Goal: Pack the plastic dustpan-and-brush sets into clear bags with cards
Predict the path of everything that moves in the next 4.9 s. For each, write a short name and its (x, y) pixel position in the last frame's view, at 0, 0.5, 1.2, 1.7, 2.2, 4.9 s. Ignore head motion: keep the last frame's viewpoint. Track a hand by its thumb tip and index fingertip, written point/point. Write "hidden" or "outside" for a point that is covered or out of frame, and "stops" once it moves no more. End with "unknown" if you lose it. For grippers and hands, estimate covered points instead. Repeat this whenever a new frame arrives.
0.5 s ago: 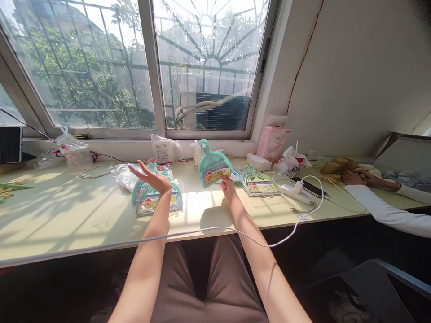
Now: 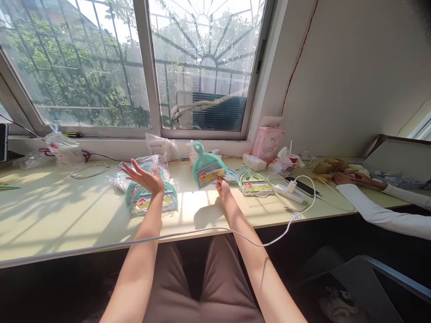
mint green dustpan: (207, 167) (194, 171) (206, 173) (198, 175) (206, 193) (198, 177)
mint green hand brush: (208, 169) (196, 175) (209, 170) (231, 185) (247, 200) (199, 181)
yellow printed card: (211, 176) (218, 193) (226, 208) stops
left hand: (157, 170)/(139, 161) (185, 169)/(186, 166) (205, 179)/(205, 168) (184, 168)/(187, 167) (194, 184)/(198, 185) (193, 174)/(191, 171)
right hand: (212, 173)/(222, 180) (220, 188)/(227, 183) (202, 173)/(210, 174) (225, 175)/(230, 179) (234, 191)/(244, 190) (213, 186)/(212, 181)

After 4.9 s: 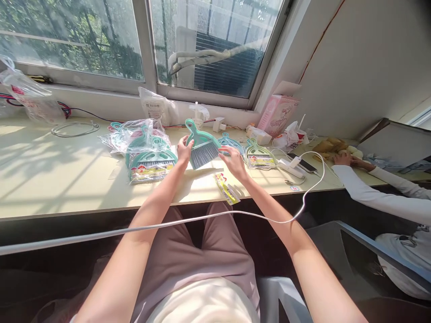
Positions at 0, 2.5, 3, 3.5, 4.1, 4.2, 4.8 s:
mint green dustpan: (201, 144) (203, 144) (190, 142) (195, 141) (201, 141) (203, 141) (206, 134)
mint green hand brush: (203, 149) (205, 145) (193, 143) (197, 143) (202, 143) (204, 143) (208, 136)
yellow printed card: (227, 188) (210, 148) (200, 147) (202, 147) (204, 146) (207, 145) (212, 142)
clear plastic bag: hidden (136, 137) (150, 130) (163, 123) (194, 120) (198, 119) (194, 117)
left hand: (195, 141)/(193, 138) (176, 134)/(167, 122) unknown
right hand: (218, 155)/(217, 150) (208, 148)/(215, 147) (200, 149)/(203, 147) unknown

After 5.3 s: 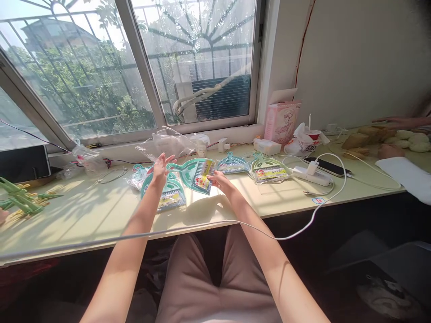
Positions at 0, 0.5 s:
mint green dustpan: (195, 173) (200, 165)
mint green hand brush: (198, 175) (202, 167)
yellow printed card: (205, 176) (209, 168)
clear plastic bag: (166, 147) (177, 147)
left hand: (164, 153)/(166, 153) (184, 161)/(176, 152)

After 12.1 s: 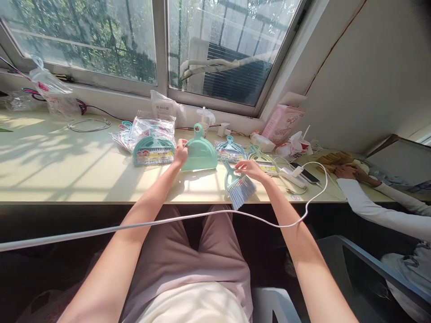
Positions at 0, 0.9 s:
mint green dustpan: (199, 153) (206, 163)
mint green hand brush: (238, 187) (206, 161)
left hand: (189, 148)/(190, 144) (205, 152)/(201, 155)
right hand: (233, 171)/(234, 170) (205, 144)/(207, 144)

